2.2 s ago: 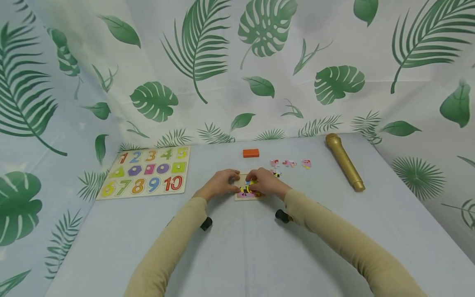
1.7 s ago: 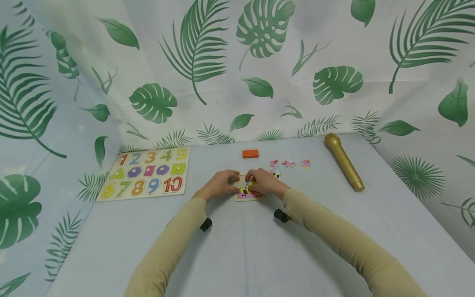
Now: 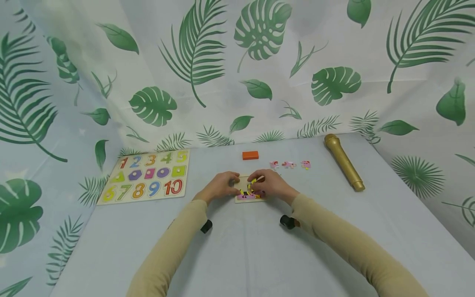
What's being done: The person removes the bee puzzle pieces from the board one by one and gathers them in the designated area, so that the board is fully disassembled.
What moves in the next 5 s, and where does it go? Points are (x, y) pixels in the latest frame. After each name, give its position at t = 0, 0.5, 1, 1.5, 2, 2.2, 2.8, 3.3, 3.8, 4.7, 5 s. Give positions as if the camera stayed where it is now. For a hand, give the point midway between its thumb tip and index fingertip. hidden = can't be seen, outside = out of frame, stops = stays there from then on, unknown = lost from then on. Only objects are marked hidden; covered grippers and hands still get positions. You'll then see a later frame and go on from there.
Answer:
bee puzzle piece with blue wing and stripes: (252, 184) (279, 174) (293, 175) stops
right hand: (258, 184) (285, 173) (298, 174) (296, 174) (295, 175) (296, 176) (296, 175) (296, 173) (287, 176) (264, 186) (264, 186)

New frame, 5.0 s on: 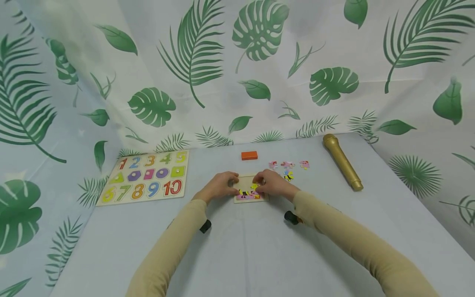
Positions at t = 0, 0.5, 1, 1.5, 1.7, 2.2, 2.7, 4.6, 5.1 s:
bee puzzle piece with yellow face: (255, 186) (255, 185) (255, 187) (255, 187) (255, 186) (256, 186) (262, 185) (303, 175) (304, 175)
right hand: (263, 186) (263, 186) (262, 186) (263, 187) (263, 187) (262, 188) (269, 184) (311, 175) (311, 174)

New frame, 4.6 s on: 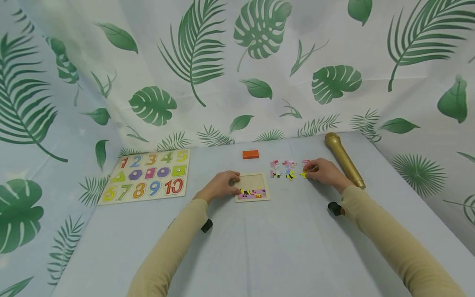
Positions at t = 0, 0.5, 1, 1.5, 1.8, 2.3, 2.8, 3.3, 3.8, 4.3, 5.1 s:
right hand: (313, 174) (313, 173) (313, 173) (313, 172) (303, 169) (264, 185) (250, 193) stops

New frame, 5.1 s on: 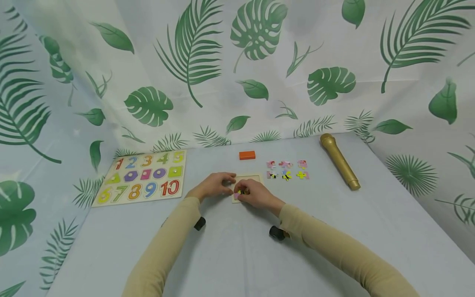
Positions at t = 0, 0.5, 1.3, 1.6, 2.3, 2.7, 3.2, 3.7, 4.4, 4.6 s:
pink corner puzzle piece with bee tail: (237, 195) (238, 195) (265, 190) (274, 188) (271, 187) (271, 187) (271, 187) (271, 187) stops
right hand: (244, 194) (243, 194) (271, 188) (281, 187) (279, 185) (278, 187) (278, 187) (277, 187) (251, 196) (251, 197)

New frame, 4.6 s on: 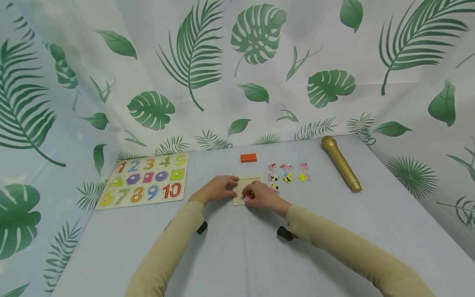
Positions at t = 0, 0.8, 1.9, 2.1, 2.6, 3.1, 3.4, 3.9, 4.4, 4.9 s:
pink edge puzzle piece with bee belly: (246, 197) (246, 195) (246, 195) (245, 195) (246, 195) (247, 192) (248, 194) (251, 192) (285, 189) (286, 189)
right hand: (252, 199) (252, 196) (252, 196) (252, 196) (251, 196) (255, 192) (255, 194) (257, 192) (291, 189) (293, 189)

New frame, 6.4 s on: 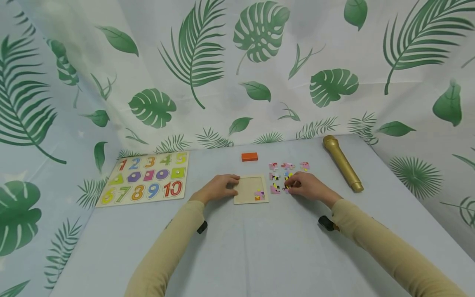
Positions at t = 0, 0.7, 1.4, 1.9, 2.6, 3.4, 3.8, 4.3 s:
right hand: (294, 187) (265, 190) (264, 196) stops

